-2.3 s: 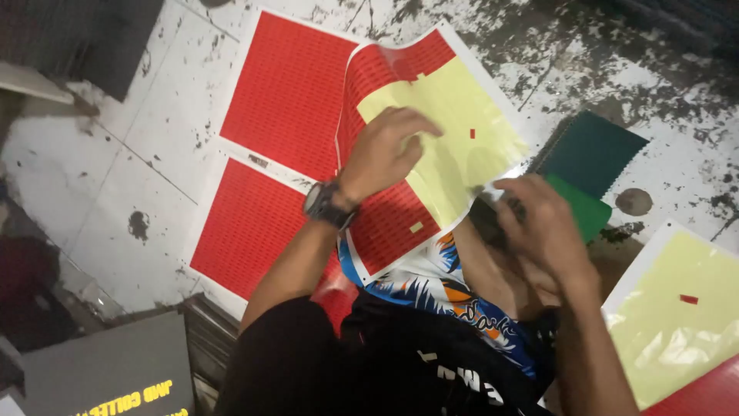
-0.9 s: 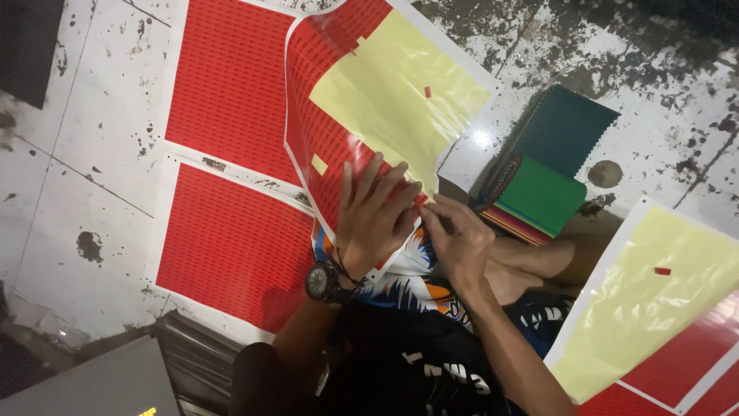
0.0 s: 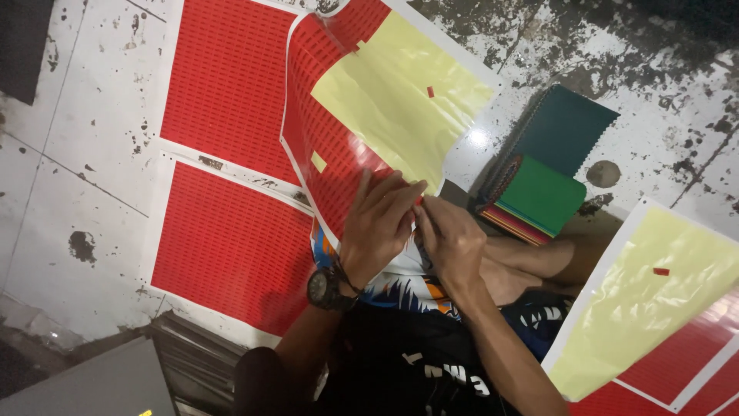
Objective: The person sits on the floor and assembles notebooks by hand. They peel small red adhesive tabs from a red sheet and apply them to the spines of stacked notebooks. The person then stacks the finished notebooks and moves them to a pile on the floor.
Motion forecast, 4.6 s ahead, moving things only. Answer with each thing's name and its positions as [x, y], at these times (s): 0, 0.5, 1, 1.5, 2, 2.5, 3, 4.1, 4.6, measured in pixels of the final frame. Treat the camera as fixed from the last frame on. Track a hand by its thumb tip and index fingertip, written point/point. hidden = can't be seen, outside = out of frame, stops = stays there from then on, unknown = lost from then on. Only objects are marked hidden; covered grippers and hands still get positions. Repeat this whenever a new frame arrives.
left hand: [415, 207]/[426, 185] [418, 210]/[427, 182] [435, 229]/[418, 183] [406, 204]/[409, 175] [413, 206]/[424, 181] [415, 213]/[377, 169] [400, 203]/[390, 163] [408, 205]/[370, 167] [397, 200]/[386, 159]
right hand: [415, 207]/[421, 197] [419, 205]/[426, 199] [433, 221]/[438, 208] [411, 205]/[422, 190] [417, 208]/[416, 203] [427, 213]/[430, 197] [405, 206]/[412, 194] [415, 209]/[426, 188] [406, 199]/[410, 188]

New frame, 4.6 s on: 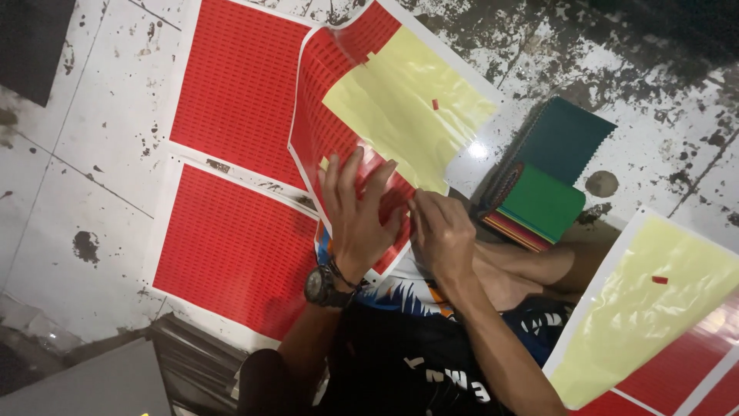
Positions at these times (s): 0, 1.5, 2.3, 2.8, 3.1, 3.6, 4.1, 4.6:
small red sticker tab: hidden hidden hidden [449, 167] [563, 192] [599, 186] [577, 114] [558, 109]
left hand: [401, 205]/[392, 164] [376, 195]/[359, 155] [411, 189]/[387, 156] [425, 204]/[431, 148] [548, 171]/[568, 188] [604, 164]/[604, 186] [544, 132]/[549, 118] [532, 128]/[538, 118]
right hand: [410, 203]/[415, 193] [385, 248]/[400, 220] [419, 204]/[432, 203] [433, 229]/[459, 196] [570, 197]/[577, 182] [602, 199]/[599, 192] [584, 118]/[577, 123] [566, 114]/[561, 116]

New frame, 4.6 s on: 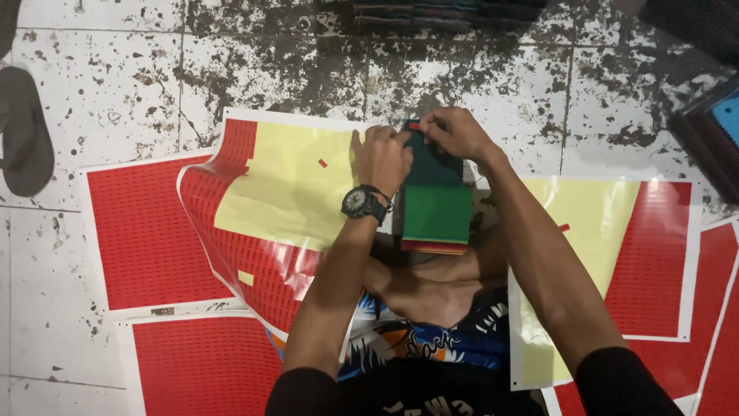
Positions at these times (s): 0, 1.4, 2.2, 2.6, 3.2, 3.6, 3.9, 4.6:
left hand: [406, 149]/[407, 138] [392, 125]/[401, 98] [398, 136]/[408, 129] [402, 134]/[411, 127] [378, 134]/[392, 106] [383, 126]/[398, 104] [390, 128]/[406, 105] [403, 139]/[414, 129]
right hand: [422, 127]/[421, 130] [424, 135]/[419, 134] [418, 130]/[421, 132] [429, 124]/[432, 121] [434, 143]/[437, 140] [422, 154]/[427, 144] [425, 143]/[423, 144] [423, 134]/[426, 134]

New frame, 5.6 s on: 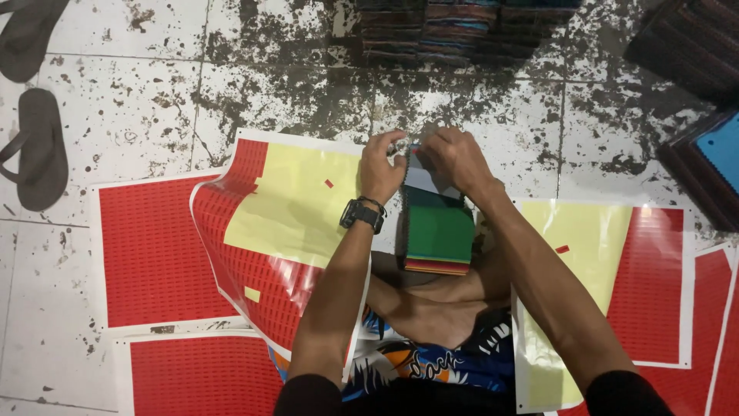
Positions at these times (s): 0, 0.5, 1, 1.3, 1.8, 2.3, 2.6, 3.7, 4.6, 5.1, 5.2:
left hand: [398, 159]/[405, 135] [413, 159]/[413, 154] [413, 160]/[410, 159] [412, 158]/[409, 156] [412, 161]/[417, 161] [408, 160]/[417, 156] [412, 160]/[419, 160] [403, 157]/[406, 147] [401, 153]/[395, 145] stops
right hand: [426, 147]/[429, 150] [427, 155]/[432, 151] [422, 161]/[426, 158] [429, 149]/[431, 149] [416, 136]/[420, 122] [430, 130]/[434, 113] [421, 136]/[421, 116] [424, 153]/[427, 131] [427, 155]/[427, 145] [423, 154]/[421, 161] [423, 154]/[422, 160]

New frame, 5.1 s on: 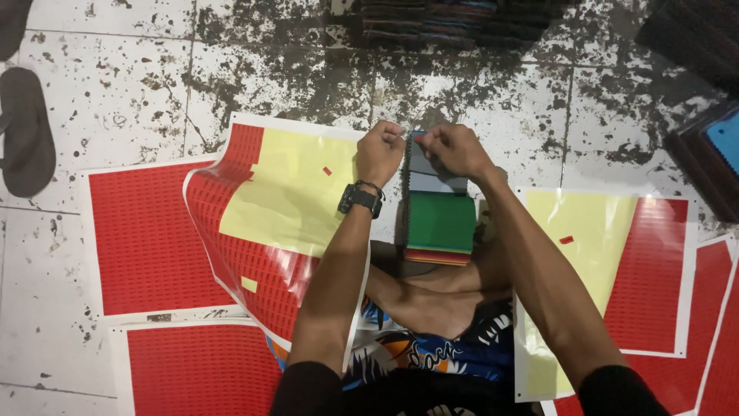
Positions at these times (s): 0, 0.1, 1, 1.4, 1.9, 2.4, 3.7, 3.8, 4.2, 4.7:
small red sticker tab: hidden hidden hidden hidden hidden hidden hidden [414, 165] [418, 144] [419, 142]
left hand: [397, 141]/[401, 134] [401, 142]/[403, 134] [411, 132]/[402, 126] [405, 112]/[415, 111] [385, 123]/[385, 119] [405, 151]/[412, 143] [416, 121]/[432, 116] [415, 121]/[426, 116] [404, 150]/[402, 145] [413, 156]/[416, 151]
right hand: [427, 143]/[424, 150] [427, 142]/[425, 149] [435, 137]/[440, 137] [427, 170]/[422, 156] [431, 149]/[428, 152] [425, 141]/[426, 146] [418, 171]/[415, 167] [419, 169]/[416, 167] [427, 149]/[426, 152] [429, 150]/[432, 153]

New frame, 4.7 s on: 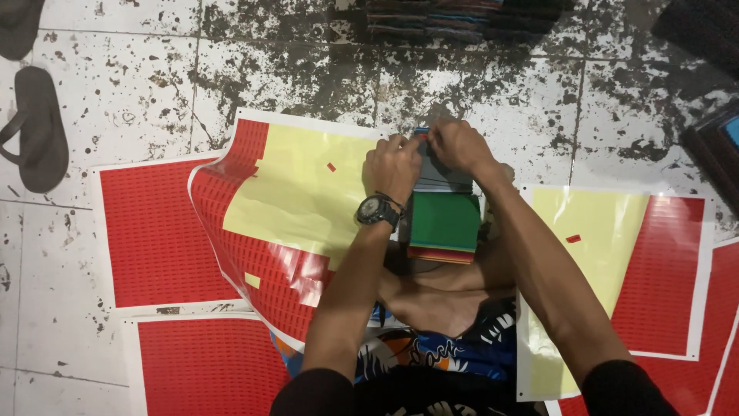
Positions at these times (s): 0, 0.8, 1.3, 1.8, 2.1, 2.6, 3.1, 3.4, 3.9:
partly peeled red sticker sheet with yellow backing: [292, 224] [292, 224] [292, 224] [292, 224] [292, 224] [278, 233] [267, 243] [257, 251] [267, 241]
multicolored fabric swatch book: [443, 194] [446, 194] [445, 198] [420, 217] stops
left hand: [415, 150]/[418, 145] [411, 138]/[419, 130] [407, 146]/[418, 143] [393, 160]/[404, 155] [285, 238]/[288, 223] [313, 288]/[300, 269] [308, 289]/[304, 271] [308, 293]/[303, 286] [312, 286]/[309, 270]
right hand: [431, 144]/[434, 147] [447, 173]/[450, 163] [442, 190]/[442, 170] [441, 171]/[428, 168] [357, 216]/[330, 214] [315, 280]/[319, 254] [314, 282]/[314, 278] [329, 315]/[309, 281] [321, 276]/[323, 262]

